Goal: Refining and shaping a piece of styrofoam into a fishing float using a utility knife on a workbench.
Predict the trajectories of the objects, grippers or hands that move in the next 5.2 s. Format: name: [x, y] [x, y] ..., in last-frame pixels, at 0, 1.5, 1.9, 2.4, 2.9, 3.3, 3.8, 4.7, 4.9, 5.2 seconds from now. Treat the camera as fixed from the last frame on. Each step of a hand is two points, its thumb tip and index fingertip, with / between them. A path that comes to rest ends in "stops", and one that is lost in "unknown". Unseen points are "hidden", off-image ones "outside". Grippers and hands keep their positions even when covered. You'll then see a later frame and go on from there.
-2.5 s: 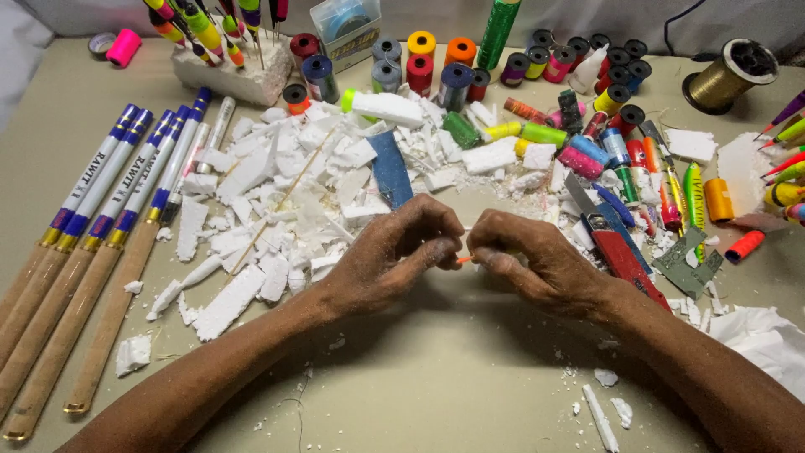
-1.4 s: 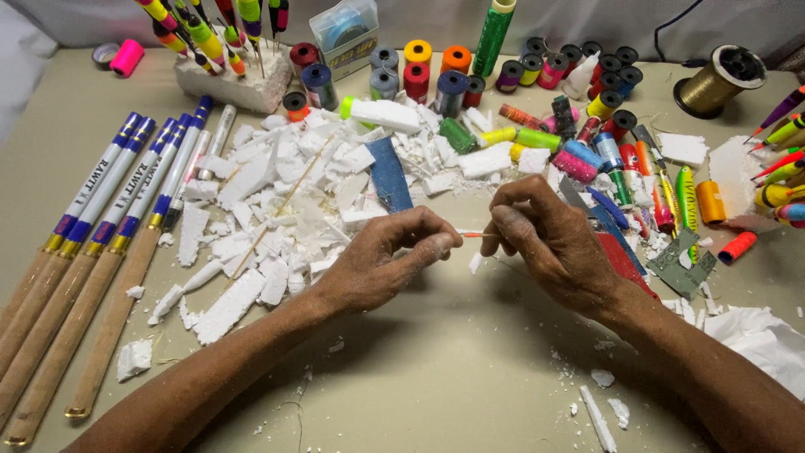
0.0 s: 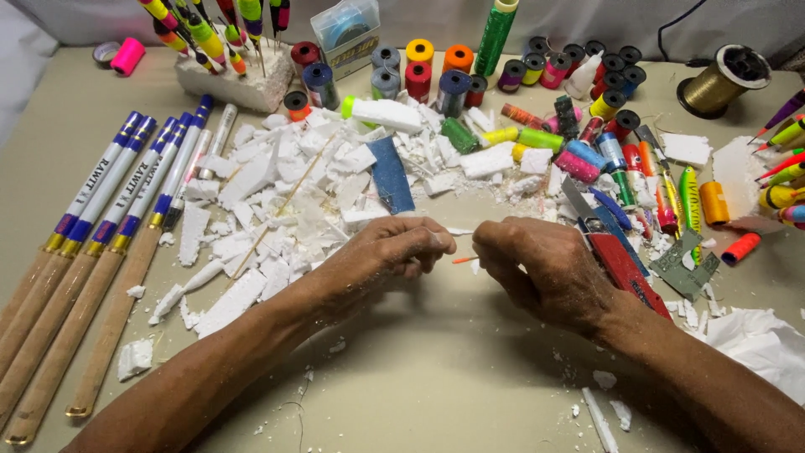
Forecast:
yellow-green fishing float with orange-tipped stem: [473, 258] hidden [516, 244] [518, 238] [492, 240] [472, 242] hidden hidden hidden hidden
left hand: [444, 236]/[452, 252] [468, 251]/[465, 247] [452, 237]/[454, 246] [450, 236]/[454, 237] [453, 240]/[453, 242] [447, 235]/[449, 239] [454, 240]/[456, 242] [452, 252]/[447, 248] [447, 256]/[444, 255] [448, 261]/[447, 256]
right hand: [487, 249]/[470, 236] [477, 238]/[463, 238] [476, 243]/[451, 225] [468, 242]/[454, 230] [464, 240]/[463, 238] [464, 251]/[468, 230] [465, 242]/[457, 233] [464, 247]/[467, 248] stops

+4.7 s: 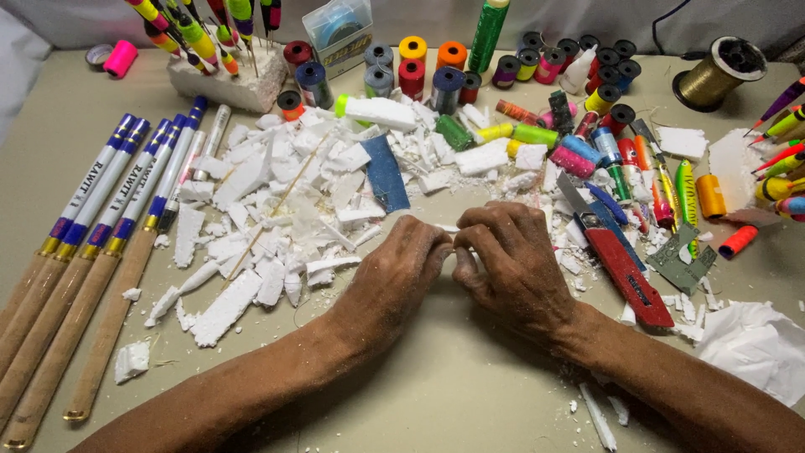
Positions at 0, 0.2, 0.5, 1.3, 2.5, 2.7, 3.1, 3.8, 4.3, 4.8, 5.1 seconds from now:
yellow-green fishing float with orange-tipped stem: hidden hidden hidden hidden [458, 249] [458, 249] [459, 248] [461, 248] [454, 246] [487, 231] [458, 253]
left hand: [447, 249]/[442, 246] [442, 254]/[440, 253] [443, 259]/[442, 254] [441, 240]/[440, 241] [442, 236]/[448, 241] [445, 236]/[449, 243] [445, 243]/[445, 246] [444, 241]/[446, 244] [441, 235]/[441, 239] [431, 229]/[434, 237] [426, 225]/[430, 235]
right hand: [459, 244]/[461, 245] [459, 245]/[462, 246] [455, 246]/[459, 245] [453, 249]/[454, 247] [462, 247]/[460, 244] [454, 249]/[457, 245] [457, 246]/[459, 247] [458, 258]/[469, 250] [459, 254]/[462, 251] [454, 266]/[456, 266] [450, 270]/[448, 270]

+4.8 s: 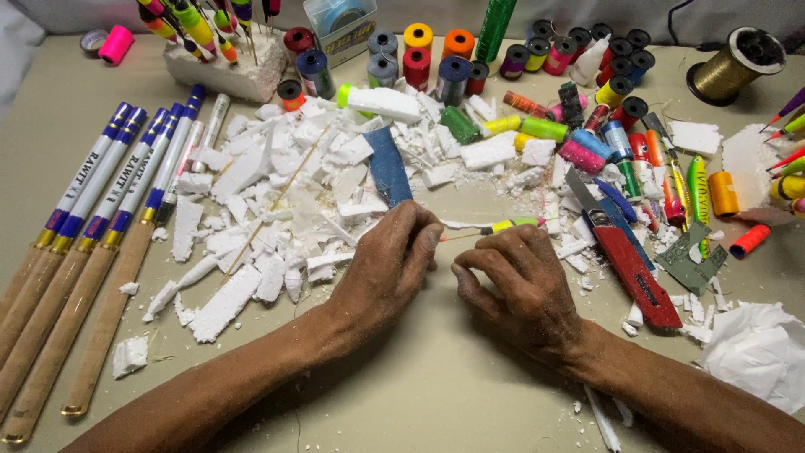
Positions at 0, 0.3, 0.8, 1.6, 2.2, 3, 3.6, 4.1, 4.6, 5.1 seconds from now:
yellow-green fishing float with orange-tipped stem: [493, 228] [462, 250] [458, 248] [458, 251] [492, 239] [480, 246] [470, 251] [464, 256] [493, 245] [465, 265]
left hand: [435, 226]/[437, 233] [429, 221]/[433, 231] [431, 222]/[434, 234] [436, 215]/[450, 226] [453, 240]/[449, 232] [464, 263]/[462, 258] [464, 251]/[465, 247] stops
right hand: [458, 263]/[460, 263] [454, 267]/[453, 268] [454, 272]/[453, 263] [456, 269]/[455, 266] [472, 252]/[470, 242] [472, 257]/[469, 251] [487, 240]/[469, 214] [479, 253]/[467, 250] [473, 256]/[466, 243] [466, 268]/[469, 259]

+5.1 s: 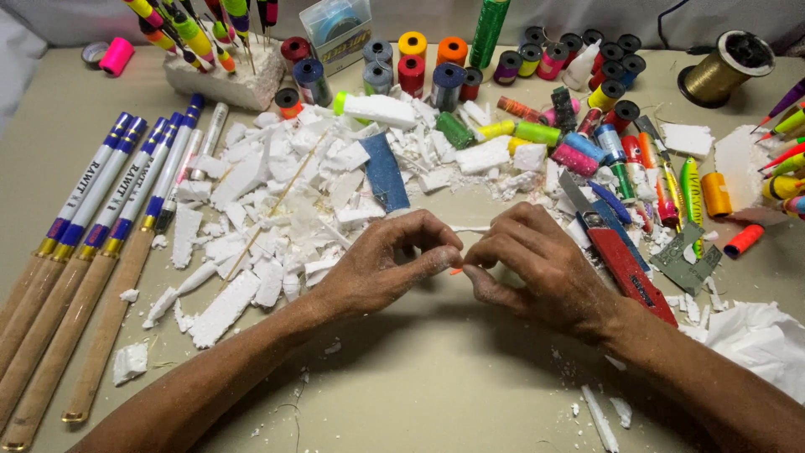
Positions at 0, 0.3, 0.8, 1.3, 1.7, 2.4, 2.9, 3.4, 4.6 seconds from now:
yellow-green fishing float with orange-tipped stem: [460, 268] [458, 268] [464, 265] [495, 256] [462, 271] [502, 254] [464, 272] [493, 264] [490, 255]
right hand: [462, 271]/[465, 263] [459, 276]/[467, 265] [465, 271]/[473, 256] [482, 257]/[483, 253] [467, 266]/[472, 262] [489, 245]/[484, 238] [468, 269]/[462, 255] [479, 271]/[460, 254] [479, 265]/[475, 233]

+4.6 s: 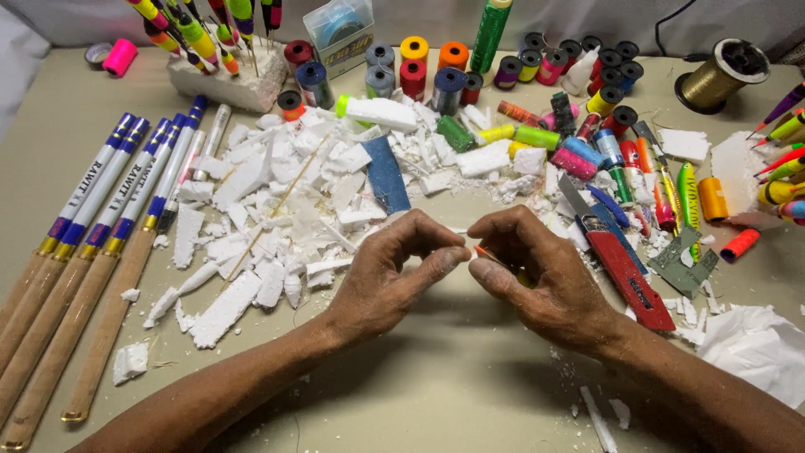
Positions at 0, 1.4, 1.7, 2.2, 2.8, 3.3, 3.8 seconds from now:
yellow-green fishing float with orange-tipped stem: [491, 257] [476, 239] [482, 227] [482, 225] [483, 230] [455, 255] [464, 254]
right hand: [479, 267]/[475, 235] [464, 265]/[458, 246] [465, 260]/[460, 252] [473, 255]/[462, 241] [467, 274]/[453, 263] [475, 271]/[457, 259] [467, 258]/[457, 247]

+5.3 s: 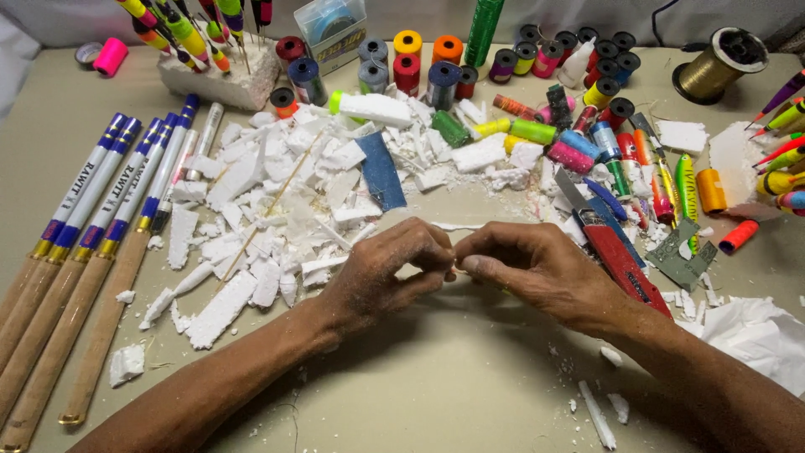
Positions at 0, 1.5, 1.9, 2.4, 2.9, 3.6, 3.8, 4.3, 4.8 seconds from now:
yellow-green fishing float with orange-tipped stem: [496, 283] [507, 307] [475, 323] [431, 313] [431, 309] [446, 314] [449, 309] [463, 309] [462, 300]
left hand: [450, 271]/[446, 262] [449, 272]/[449, 268] [450, 268]/[448, 266] [445, 261]/[442, 256] [443, 255]/[442, 246] [445, 256]/[446, 256] [444, 254]/[448, 251] [443, 254]/[447, 253] [436, 239]/[440, 229]
right hand: [465, 266]/[453, 264] [459, 271]/[454, 269] [460, 257]/[458, 253] [461, 258]/[457, 258] [465, 256]/[460, 243] [459, 260]/[455, 253] [464, 257]/[461, 252] [456, 263]/[451, 258] [447, 267]/[446, 243]

